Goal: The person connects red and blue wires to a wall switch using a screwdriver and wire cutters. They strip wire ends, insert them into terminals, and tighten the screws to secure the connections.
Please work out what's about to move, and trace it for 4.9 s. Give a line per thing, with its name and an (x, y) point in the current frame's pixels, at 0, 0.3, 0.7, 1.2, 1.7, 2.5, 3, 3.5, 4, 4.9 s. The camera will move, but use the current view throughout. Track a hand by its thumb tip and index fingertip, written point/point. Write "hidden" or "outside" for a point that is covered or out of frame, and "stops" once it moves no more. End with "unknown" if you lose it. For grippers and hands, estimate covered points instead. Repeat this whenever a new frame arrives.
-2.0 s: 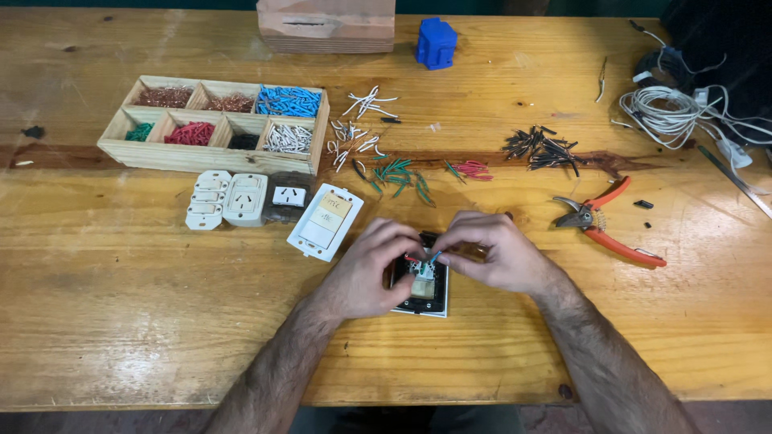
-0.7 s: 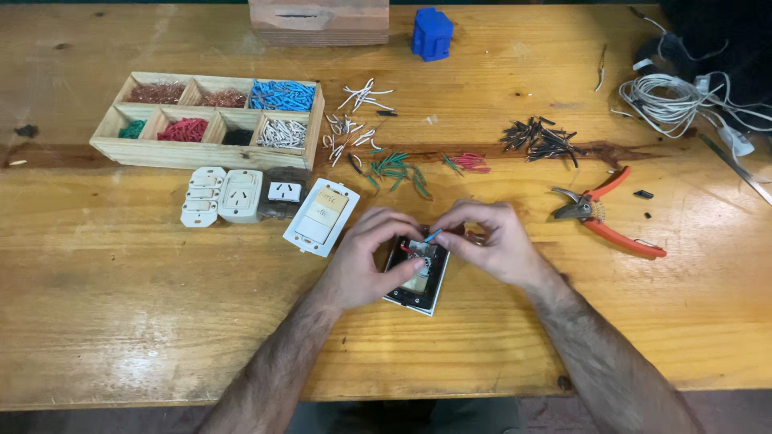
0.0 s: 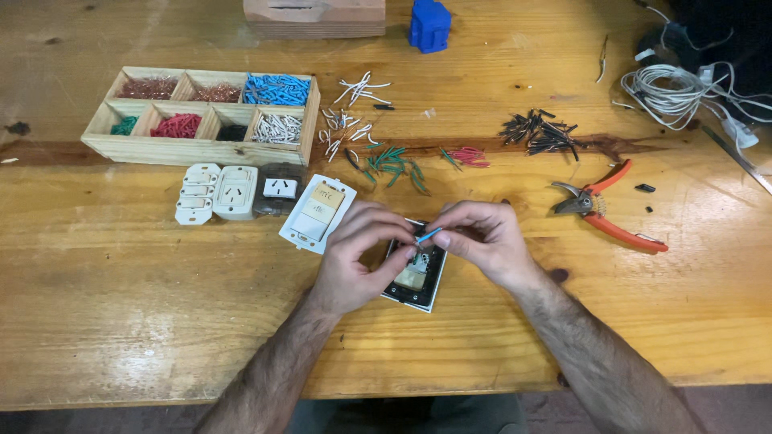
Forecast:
short blue wire piece: (428, 235) (428, 237) (429, 244) (458, 276) (481, 278) (507, 281) (506, 288) (505, 288) hidden hidden
orange-handled cutters: (598, 205) (598, 205) (598, 205) (598, 205) (598, 205) (571, 271) (562, 288) (568, 290) (572, 293) (563, 290)
left hand: (416, 246)/(414, 240) (412, 244)/(415, 240) (409, 248)/(410, 246) (455, 286)/(460, 276) (532, 297)/(534, 289) (514, 270)/(516, 262) (515, 277)/(517, 268) (518, 279)/(518, 268) (516, 279)/(517, 269) (513, 275)/(513, 265)
right hand: (433, 240)/(430, 233) (432, 242)/(429, 234) (428, 250)/(431, 241) (454, 280)/(449, 273) (596, 240)/(614, 172) (569, 288)/(569, 259) (556, 309)/(555, 267) (563, 311)/(564, 269) (563, 316)/(561, 268) (563, 314)/(558, 273)

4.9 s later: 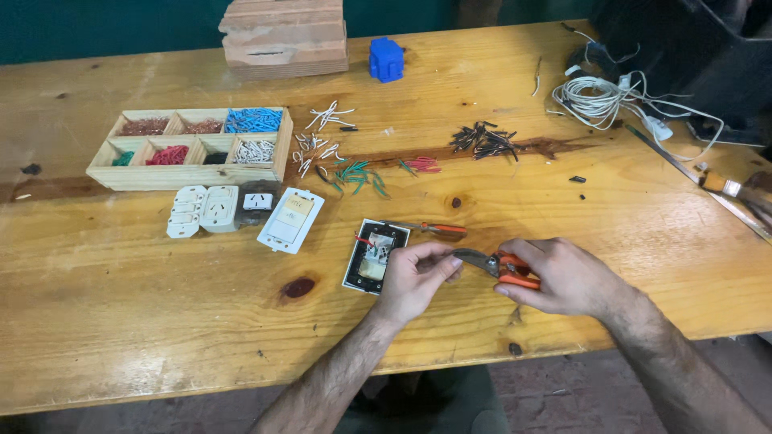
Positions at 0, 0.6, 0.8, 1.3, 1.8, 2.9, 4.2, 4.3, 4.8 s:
black wall switch with white rim: (375, 257) (375, 257) (375, 257) (375, 257) (375, 257) (377, 257) (362, 239) stops
short blue wire piece: hidden hidden hidden hidden (447, 273) (391, 234) (372, 243) (371, 242) (388, 233)
orange-handled cutters: (503, 268) (503, 269) (513, 257) (532, 229) stops
left hand: (460, 259)/(461, 252) (459, 257)/(461, 252) (463, 258)/(465, 252) (471, 265)/(472, 256) (446, 280)/(442, 270) (379, 271)/(375, 240) (368, 254)/(362, 236) stops
right hand: (505, 289)/(498, 255) (500, 289)/(500, 261) (505, 279)/(504, 244) (513, 248)/(529, 210) (458, 290)/(445, 255) (394, 234)/(388, 224) (377, 247)/(377, 219) (377, 246)/(377, 219) (389, 237)/(397, 206)

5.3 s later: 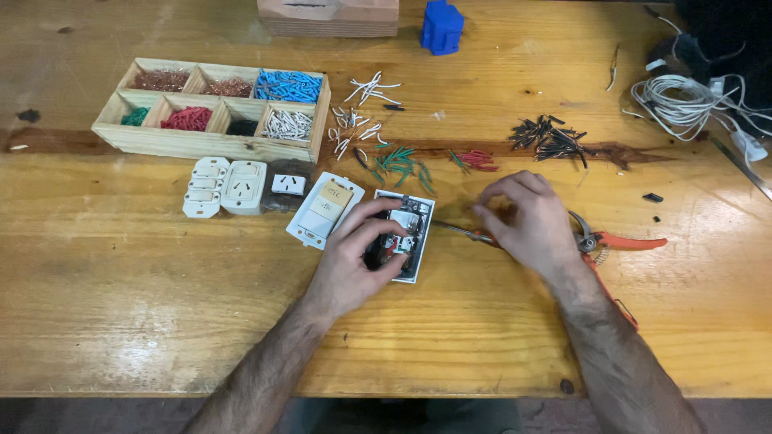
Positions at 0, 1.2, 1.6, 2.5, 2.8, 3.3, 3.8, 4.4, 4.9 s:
right hand: (479, 209)/(481, 198) (479, 244)/(479, 227) (472, 245)/(470, 226) (469, 252)/(470, 229) (468, 247)/(465, 234) (467, 250)/(468, 237) (467, 248)/(466, 237) (461, 256)/(463, 240) (462, 258)/(466, 240)

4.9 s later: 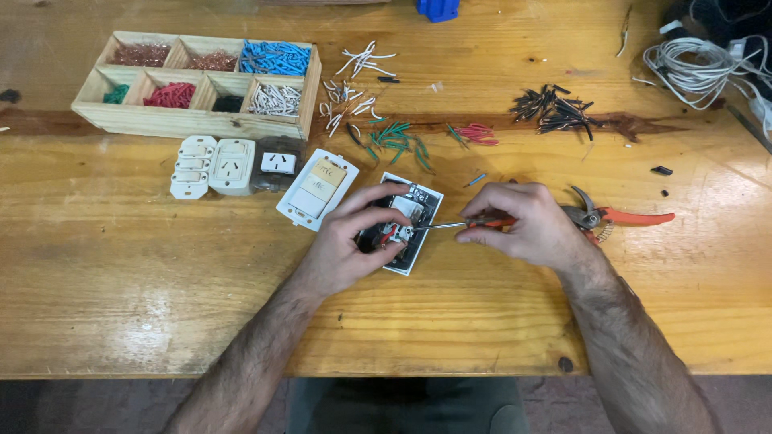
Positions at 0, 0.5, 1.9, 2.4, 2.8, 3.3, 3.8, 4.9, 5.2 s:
short blue wire piece: (476, 180) (476, 180) (476, 185) (438, 221) (425, 235) (419, 239) (420, 237) (416, 238) (421, 230)
right hand: (460, 236)/(464, 218) (466, 234)/(467, 216) (486, 186)/(485, 179) (442, 227)/(445, 222) (425, 235)/(429, 235) (424, 240)/(426, 247) (426, 237)/(426, 238) (416, 237)/(420, 234) (440, 221)/(446, 191)

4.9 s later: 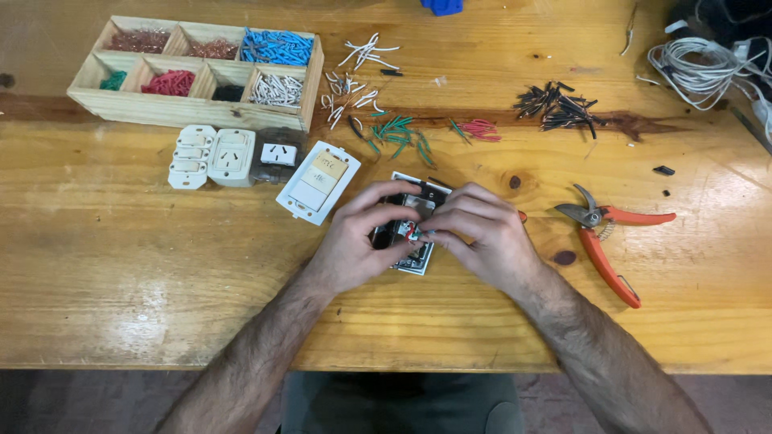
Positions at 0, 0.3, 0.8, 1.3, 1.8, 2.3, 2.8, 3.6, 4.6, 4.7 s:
black wall switch with white rim: (411, 223) (409, 223) (397, 219) (396, 221) (397, 224) (400, 225) (399, 228) (402, 233) (414, 246) (413, 247)
short blue wire piece: (419, 233) (423, 224) (407, 203) (405, 206) (405, 205) (404, 201) (408, 201) (413, 204) (431, 219) (430, 220)
orange-handled screwdriver: (481, 203) (481, 203) (518, 165) (480, 207) (478, 207) (477, 205) (479, 206) (480, 214) (472, 207) (464, 211)
left hand: (417, 243)/(421, 218) (414, 239)/(415, 213) (400, 221)/(396, 195) (400, 220)/(401, 187) (403, 223)/(410, 193) (403, 223)/(410, 185) (401, 224)/(402, 201) (404, 232)/(407, 211) (414, 245)/(422, 223) (416, 250)/(422, 227)
right hand: (419, 232)/(423, 228) (443, 216)/(450, 186) (522, 175)/(513, 163) (476, 213)/(469, 199) (474, 214)/(472, 195) (468, 211)/(468, 198) (468, 216)/(468, 201) (468, 228)/(469, 203) (428, 220)/(429, 211) (429, 221)/(432, 216)

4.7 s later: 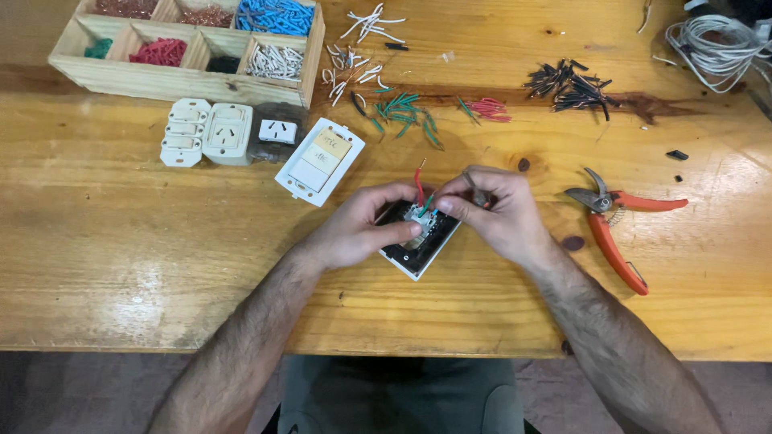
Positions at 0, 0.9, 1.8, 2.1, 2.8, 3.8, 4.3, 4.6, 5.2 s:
black wall switch with white rim: (417, 231) (415, 234) (418, 213) (418, 214) (417, 212) (418, 213) (417, 213) (416, 216) (411, 217)
short blue wire piece: (435, 204) (434, 214) (475, 186) stops
orange-handled screwdriver: (479, 194) (473, 211) (499, 193) (499, 209) (495, 211) (491, 211) (495, 210) (527, 151) (479, 152)
left hand: (420, 234)/(427, 211) (422, 235)/(430, 213) (415, 234)/(427, 213) (412, 233)/(426, 212) (410, 232)/(423, 208) (410, 231)/(424, 212) (411, 232)/(424, 212) (409, 232)/(422, 212) (405, 228)/(409, 180)
right hand: (434, 204)/(438, 199) (431, 215)/(437, 212) (488, 208)/(487, 202) (491, 218)/(483, 214) (481, 228)/(483, 211) (475, 220)/(484, 219) (480, 222)/(485, 211) (519, 159)/(530, 150) (477, 188)/(479, 183)

